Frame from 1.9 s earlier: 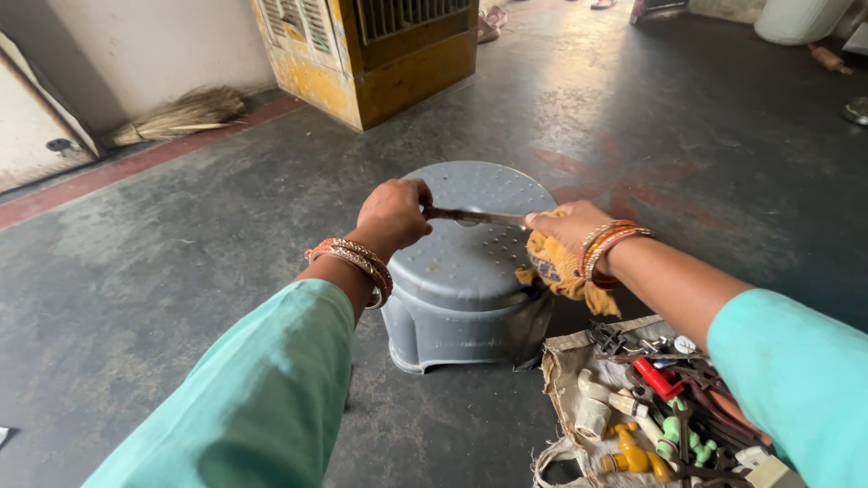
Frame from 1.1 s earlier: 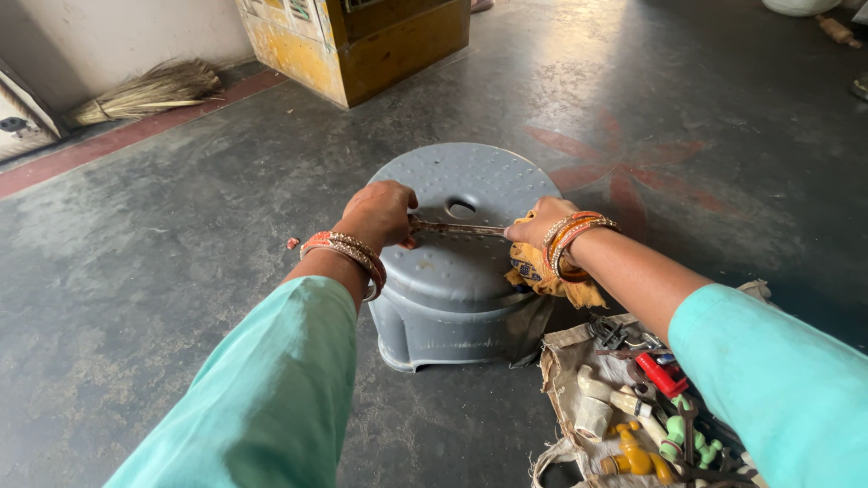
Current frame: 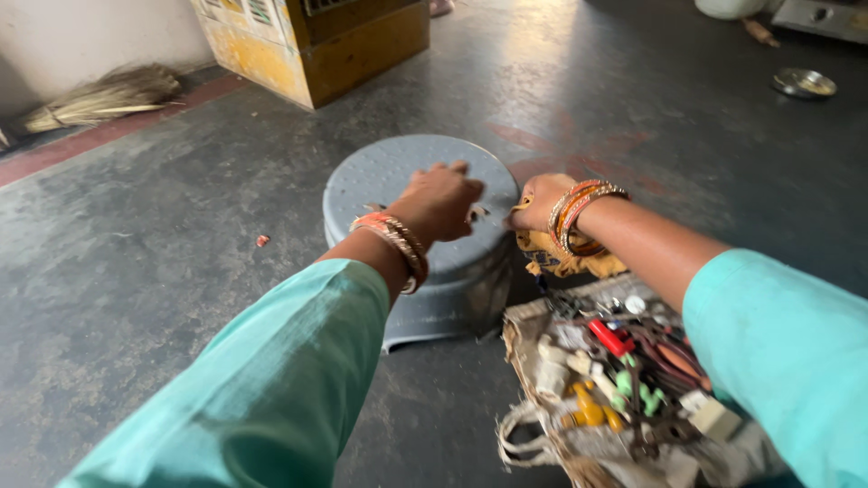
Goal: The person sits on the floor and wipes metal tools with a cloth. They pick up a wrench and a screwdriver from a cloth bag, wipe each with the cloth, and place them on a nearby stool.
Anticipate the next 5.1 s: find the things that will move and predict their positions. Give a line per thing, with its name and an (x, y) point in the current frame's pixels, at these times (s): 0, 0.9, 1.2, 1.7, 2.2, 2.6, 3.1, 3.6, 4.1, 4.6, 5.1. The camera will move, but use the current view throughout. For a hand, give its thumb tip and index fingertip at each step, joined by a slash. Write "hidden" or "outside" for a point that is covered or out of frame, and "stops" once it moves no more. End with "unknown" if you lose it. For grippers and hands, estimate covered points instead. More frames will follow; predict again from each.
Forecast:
orange cloth with blue pattern: (559, 252) (673, 334) (668, 335) (661, 337) (654, 339) (372, 122) hidden hidden hidden (502, 302) (497, 359)
long thin rusty metal rod (screwdriver): hidden hidden hidden hidden hidden hidden hidden hidden (546, 329) (488, 339) (486, 349)
left hand: (470, 232)/(476, 199) (598, 327)/(600, 305) (591, 327)/(596, 301) (560, 320)/(563, 310) (594, 326)/(591, 316) (600, 333)/(598, 321) (606, 341)/(603, 338) (601, 330)/(595, 333) (528, 328)/(524, 330) (472, 340)/(465, 339) (471, 356)/(467, 356)
right hand: (507, 229)/(534, 226) (618, 304)/(605, 276) (632, 309)/(611, 281) (635, 324)/(608, 295) (622, 340)/(617, 315) (635, 343)/(627, 322) (639, 344)/(625, 319) (632, 337)/(610, 316) (606, 345)/(591, 315) (511, 301)/(505, 280) (497, 396)/(492, 357)

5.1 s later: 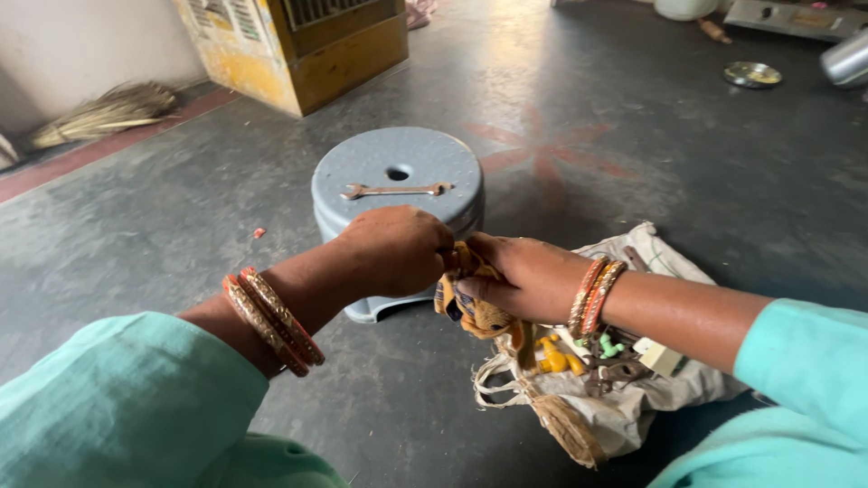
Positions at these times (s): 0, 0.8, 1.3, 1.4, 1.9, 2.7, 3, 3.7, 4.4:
orange cloth with blue pattern: (475, 294) (511, 301) (595, 298) (577, 296) (555, 305) (551, 290) (540, 305) (554, 244) (595, 154)
long thin rusty metal rod (screwdriver): (454, 255) (476, 246) (461, 234) (467, 238) (468, 245) (469, 252) (451, 257) (475, 226) (440, 201)
left hand: (441, 259)/(439, 264) (474, 247)/(463, 250) (447, 226)/(427, 243) (458, 232)/(446, 243) (455, 241)/(447, 252) (486, 245)/(460, 268) (490, 260)/(470, 269) (484, 224)/(466, 243) (443, 196)/(449, 216)
right hand: (463, 285)/(459, 260) (476, 266)/(483, 251) (556, 275)/(563, 255) (542, 277)/(551, 259) (529, 281)/(539, 265) (525, 267)/(536, 252) (505, 284)/(518, 270) (540, 220)/(538, 208) (661, 91)/(635, 117)

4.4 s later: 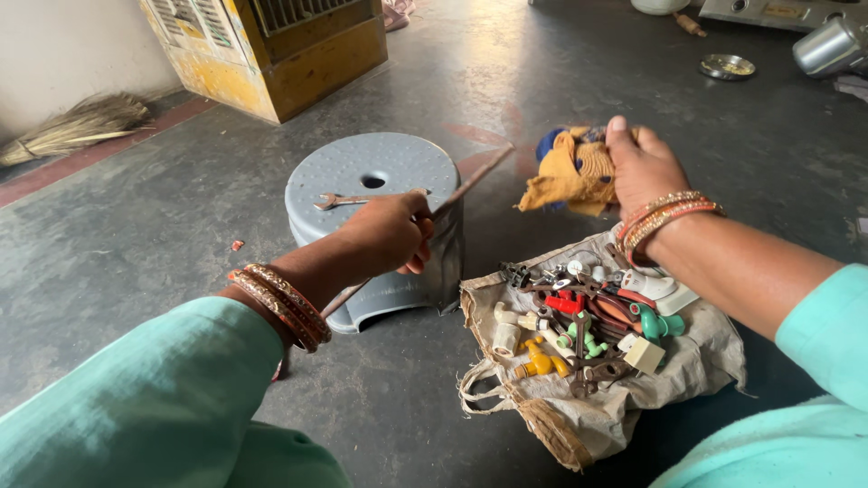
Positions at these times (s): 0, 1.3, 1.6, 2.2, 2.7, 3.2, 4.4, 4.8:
orange cloth with blue pattern: (572, 172) (513, 304) (521, 313) (595, 320) (514, 313) (561, 315) (534, 312) (593, 318)
long thin rusty metal rod (screwdriver): (420, 222) hidden (483, 253) (452, 260) (462, 266) (446, 268) (452, 266) (440, 276)
left hand: (423, 217)/(430, 236) (469, 253)/(473, 223) (466, 262)/(458, 261) (418, 258)/(400, 266) (446, 267)/(432, 273) (442, 278)/(425, 283) (443, 277)/(429, 279) (440, 293)/(418, 292)
right hand: (619, 113)/(599, 137) (481, 262)/(498, 257) (469, 268)/(480, 258) (551, 300)/(562, 282) (479, 288)/(491, 274) (516, 297)/(536, 279) (506, 289)/(519, 274) (533, 296)/(545, 280)

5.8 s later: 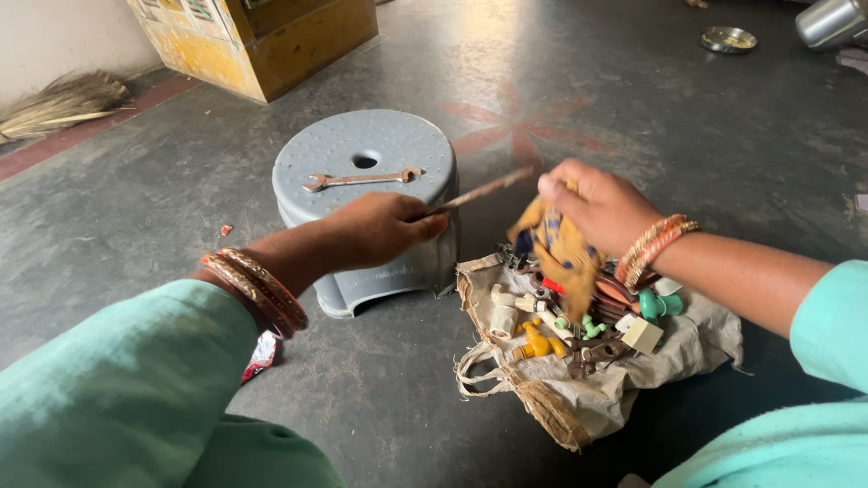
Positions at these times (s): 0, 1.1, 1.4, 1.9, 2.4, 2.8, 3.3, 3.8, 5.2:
orange cloth with blue pattern: (560, 247) (511, 197) (513, 212) (504, 281) (540, 293) (565, 304) (551, 295) (518, 304) (581, 263)
long thin rusty metal rod (screwdriver): (414, 217) (488, 212) (503, 205) (487, 217) (449, 213) (436, 238) (422, 233) (453, 248) (413, 239)
left hand: (443, 224)/(436, 233) (481, 211)/(505, 218) (478, 234)/(489, 245) (458, 216)/(467, 188) (398, 204)/(377, 214) (395, 241)/(382, 247) (441, 245)/(423, 246) (468, 264)/(464, 254) (430, 255)/(416, 252)
right hand: (540, 186)/(545, 198) (542, 107)/(514, 118) (529, 120)/(508, 141) (468, 231)/(481, 212) (479, 262)/(504, 241) (508, 280)/(526, 256) (494, 266)/(520, 244) (478, 274)/(483, 251) (515, 266)/(540, 225)

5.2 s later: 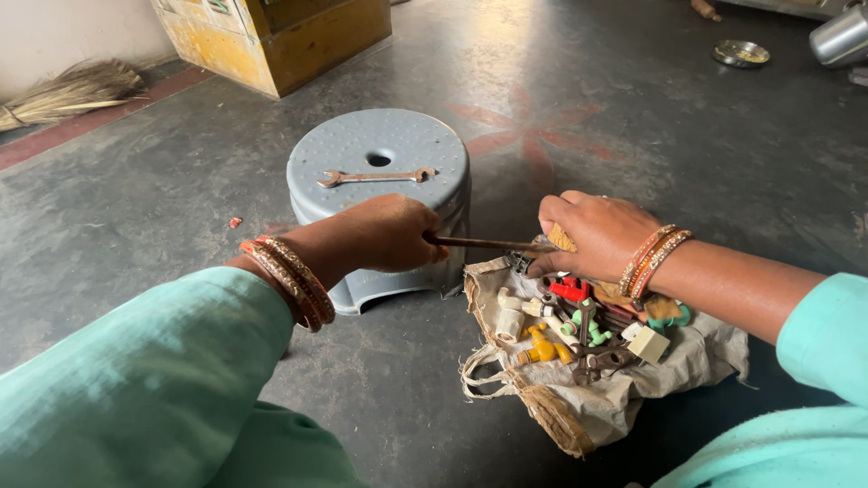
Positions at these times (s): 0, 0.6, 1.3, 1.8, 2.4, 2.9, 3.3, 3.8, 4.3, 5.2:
orange cloth with blue pattern: (597, 271) (510, 293) (527, 289) (524, 261) (520, 251) (515, 261) (514, 262) (515, 262) (515, 261) (508, 265)
long thin rusty metal rod (screwdriver): (429, 240) (454, 210) (438, 227) (423, 212) (415, 242) (413, 250) (412, 262) stops
left hand: (445, 256)/(431, 252) (470, 267)/(469, 267) (480, 253)/(476, 243) (465, 235)/(464, 228) (465, 246)/(460, 250) (453, 252)/(450, 262) (448, 257)/(439, 277) (451, 264)/(437, 279) (446, 257)/(436, 277) (428, 280)/(425, 266)
right hand: (530, 272)/(556, 231) (460, 220)/(459, 225) (485, 266)/(482, 259) (496, 253)/(529, 234) (513, 259)/(530, 237) (516, 274)/(525, 253) (519, 275)/(523, 252) (524, 277)/(527, 255) (519, 274)/(527, 252) (515, 280)/(516, 258)

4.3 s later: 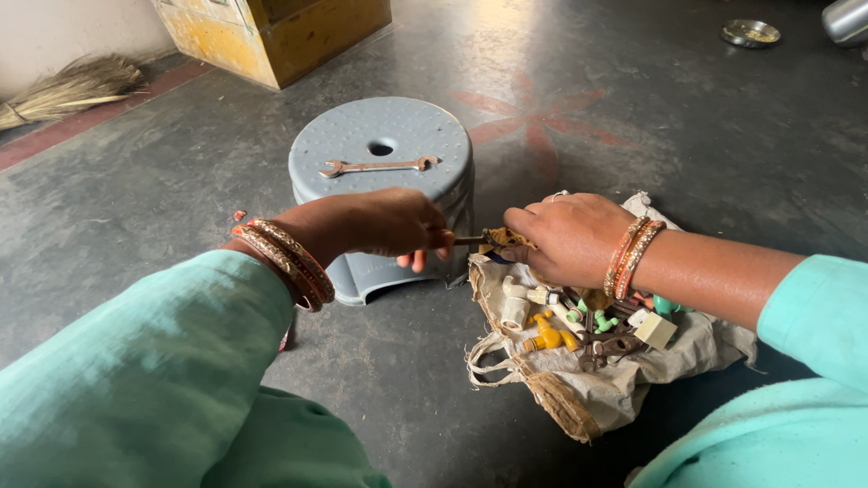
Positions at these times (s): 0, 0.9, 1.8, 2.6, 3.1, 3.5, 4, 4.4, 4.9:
orange cloth with blue pattern: (515, 244) (509, 249) (515, 275) (525, 230) (500, 222) (534, 300) (528, 297) (549, 303) (573, 305)
long thin rusty metal rod (screwdriver): (414, 244) (418, 249) (418, 248) (437, 215) (485, 220) (500, 263) (467, 250) (444, 240) (439, 246)
left hand: (447, 242)/(438, 262) (430, 265)/(427, 252) (428, 255)/(432, 261) (444, 215)/(453, 226) (470, 223)/(485, 232) (456, 244)/(461, 195) (444, 257)/(439, 263) (432, 248)/(423, 259) (421, 255)/(415, 266)
right hand: (520, 257)/(527, 235) (516, 264)/(517, 242) (491, 272)/(515, 258) (531, 177)/(508, 195) (505, 158)/(485, 174) (485, 265)/(495, 254) (462, 271)/(461, 248) (489, 274)/(508, 267) (509, 282)/(529, 266)

